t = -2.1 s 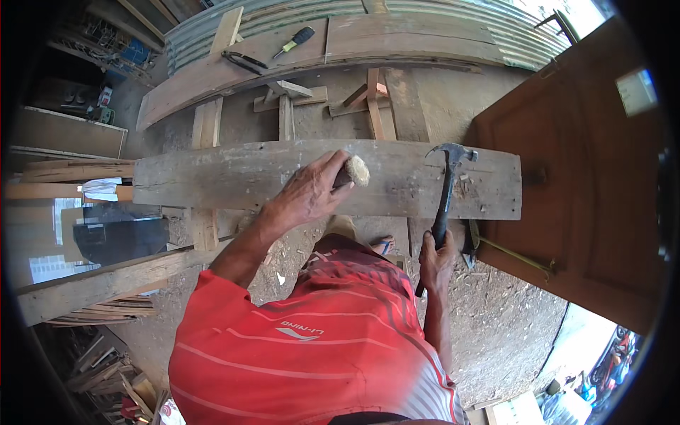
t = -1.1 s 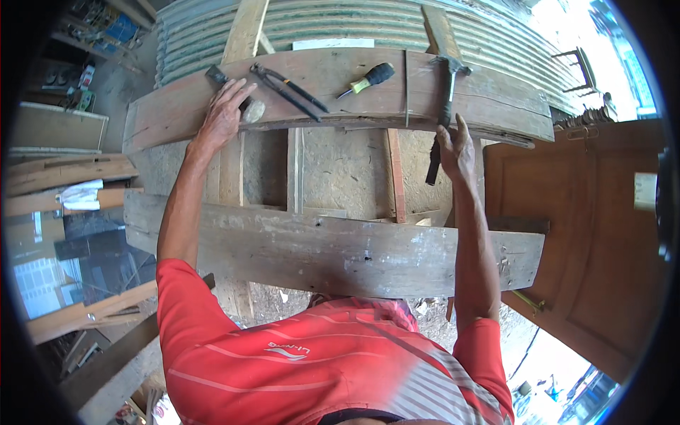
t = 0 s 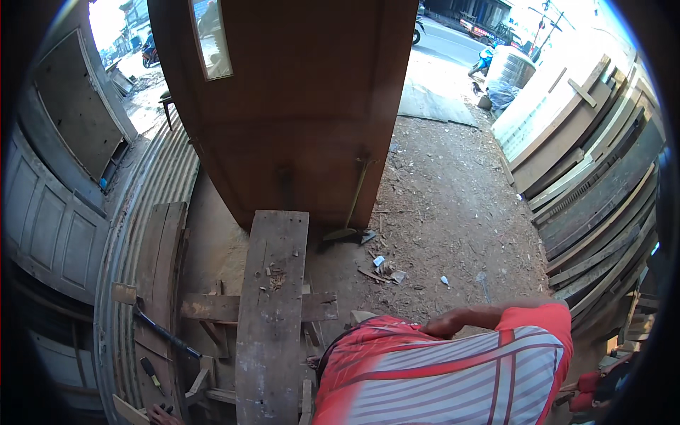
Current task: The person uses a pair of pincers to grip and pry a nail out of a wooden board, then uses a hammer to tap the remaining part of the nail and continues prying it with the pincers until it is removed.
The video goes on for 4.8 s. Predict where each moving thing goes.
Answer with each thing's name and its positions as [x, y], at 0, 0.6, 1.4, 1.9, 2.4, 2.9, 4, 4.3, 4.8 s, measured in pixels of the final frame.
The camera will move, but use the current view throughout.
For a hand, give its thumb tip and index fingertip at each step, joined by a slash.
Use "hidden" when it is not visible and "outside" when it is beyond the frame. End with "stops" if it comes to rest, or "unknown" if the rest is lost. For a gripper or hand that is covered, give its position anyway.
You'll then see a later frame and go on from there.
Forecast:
black long-handled pincers: hidden [335, 297] [374, 324] [379, 338] [363, 346] [379, 323] [371, 303] [369, 305] [361, 320]
left hand: [164, 402]/[150, 403] [341, 309]/[344, 298] [382, 346]/[373, 331] [326, 362]/[315, 360] [270, 377]/[228, 372] [264, 367]/[222, 363] [330, 293]/[306, 273] [312, 292]/[291, 277] [296, 297]/[280, 279]
right hand: [419, 336]/[431, 343] [331, 282]/[324, 310] [366, 322]/[362, 334] [380, 342]/[373, 349] [377, 353]/[356, 343] [390, 332]/[369, 318] [381, 308]/[365, 302] [376, 312]/[363, 304] [369, 325]/[356, 313]

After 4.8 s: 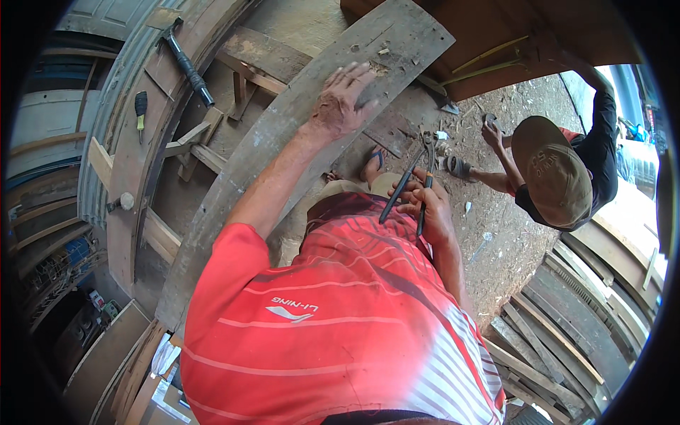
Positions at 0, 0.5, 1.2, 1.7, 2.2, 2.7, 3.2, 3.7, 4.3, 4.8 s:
black long-handled pincers: [415, 181] [422, 132] [425, 122] [407, 117] [420, 121] [424, 114] [413, 113] [409, 108] [411, 110] [421, 119]
weathered wooden board with gouged hole: [271, 151] [271, 151] [271, 151] [307, 140] [315, 142] [326, 145] [323, 141] [319, 136] [317, 140] [309, 137]
left hand: [374, 103]/[374, 71] [321, 86]/[300, 61] [316, 94]/[286, 80] [306, 130]/[270, 116] [315, 148]/[277, 133] [327, 162]/[300, 145] [318, 154]/[292, 141] [315, 145]/[284, 119] [316, 152]/[283, 139] [303, 142]/[268, 134]
right hand: [418, 193]/[413, 169] [426, 147]/[419, 123] [434, 141]/[423, 120] [421, 134]/[406, 121] [437, 138]/[430, 132] [437, 141]/[443, 125] [422, 145]/[424, 129] [418, 141]/[421, 120] [427, 141]/[426, 118] [434, 145]/[434, 120]

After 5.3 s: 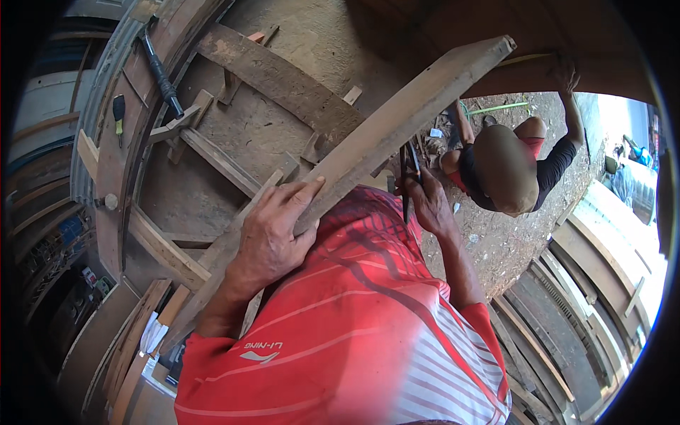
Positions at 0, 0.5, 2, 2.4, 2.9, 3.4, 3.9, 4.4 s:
black long-handled pincers: [410, 175] hidden [409, 149] [409, 154] [410, 160] [394, 181] [409, 177] [403, 168]
weathered wooden board with gouged hole: [324, 181] [336, 199] [294, 146] [298, 150] [309, 152] [315, 171] [298, 164] [304, 175]
left hand: [312, 220]/[316, 183] [338, 260]/[356, 208] [269, 168]/[254, 141] [271, 174]/[256, 143] [281, 182]/[266, 151] [298, 195]/[284, 165] [280, 170]/[265, 143] [294, 189]/[277, 159]
right hand: [412, 177]/[405, 178] [424, 194]/[422, 185] [429, 160]/[401, 150] [422, 166]/[400, 167] [415, 169]/[405, 183] [395, 186]/[380, 193] [409, 189]/[400, 179] [410, 191]/[406, 173]

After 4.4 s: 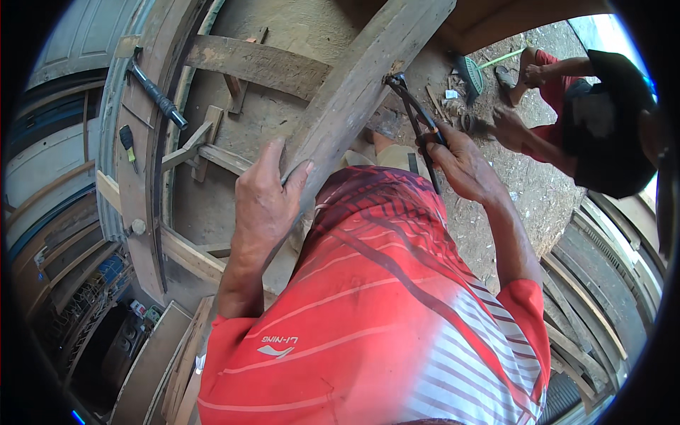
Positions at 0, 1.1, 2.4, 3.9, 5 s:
black long-handled pincers: [420, 124] [427, 96] [429, 114] [446, 63] [382, 130]
weathered wooden board with gouged hole: [316, 149] [319, 150] [325, 149] [300, 160] [280, 165]
left hand: [308, 166]/[284, 139] [314, 176]/[291, 143] [308, 168]/[285, 135] [286, 126]/[268, 102] [148, 119]/[144, 126]
right hand: [433, 145]/[425, 129] [447, 115]/[456, 111] [446, 131]/[447, 120] [459, 92]/[454, 90] [391, 148]/[397, 142]

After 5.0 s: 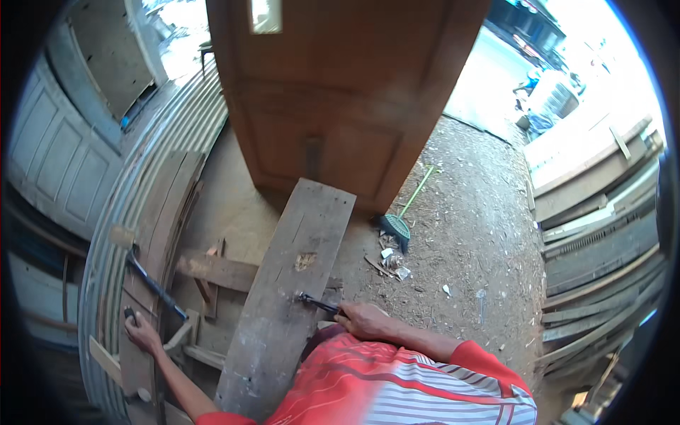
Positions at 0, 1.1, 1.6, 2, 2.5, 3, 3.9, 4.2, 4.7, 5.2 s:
chisel with worn dark handle: [138, 394] [138, 394] [132, 404] [126, 403] [181, 417] [366, 302] [329, 326] [354, 333] [412, 332] [439, 325]
black long-handled pincers: [324, 307] [316, 322] [288, 341] [265, 337] [270, 333] stops
left hand: [136, 312]/[131, 317] [145, 312]/[139, 312] [128, 379]/[117, 382] [129, 386]/[124, 385] [197, 419]/[180, 409] [360, 348]/[344, 326] [339, 353]/[318, 332] [355, 353]/[333, 334] [410, 351]/[388, 334] [415, 339]/[409, 327]
right hand: [338, 317]/[342, 312] [330, 335]/[329, 325] [307, 353]/[298, 337] [277, 339]/[270, 331] [244, 358]/[239, 345] [345, 314]/[336, 310] [323, 356]/[310, 333] [344, 358]/[330, 336] [397, 355]/[381, 336] [461, 315]/[460, 292]

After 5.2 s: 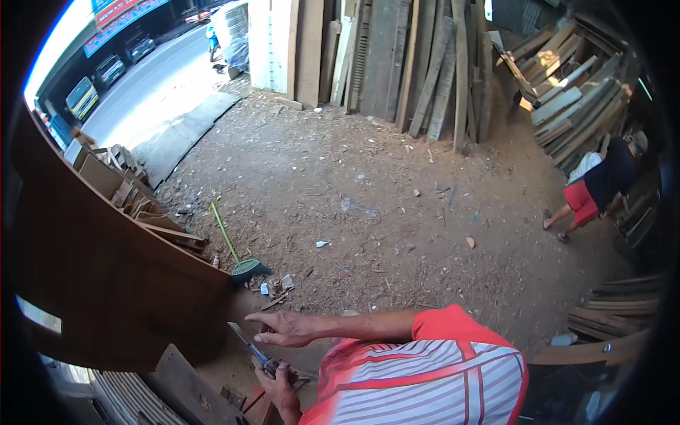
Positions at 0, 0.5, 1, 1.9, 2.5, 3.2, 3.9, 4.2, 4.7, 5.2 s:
claw hammer with black handle: outside outside outside outside outside outside [198, 337] [212, 353] [211, 354] [208, 358]
chisel with worn dark handle: [261, 357] [290, 325] [288, 348] [296, 389] outside outside [210, 402] [208, 409] [208, 404] [187, 417]
left hand: [282, 365]/[271, 361] [300, 338]/[292, 326] [300, 363]/[286, 344] [292, 397]/[278, 383] outside outside [217, 396]/[218, 408] [213, 401]/[216, 410] [214, 399]/[216, 406] [184, 410]/[194, 410]
right hand: [259, 337]/[250, 314] [598, 241]/[620, 237] [508, 252]/[503, 248] [265, 381]/[266, 394] outside/[249, 422] outside [232, 331]/[238, 323] [243, 341]/[248, 330] [243, 347]/[245, 335] [239, 355]/[240, 343]

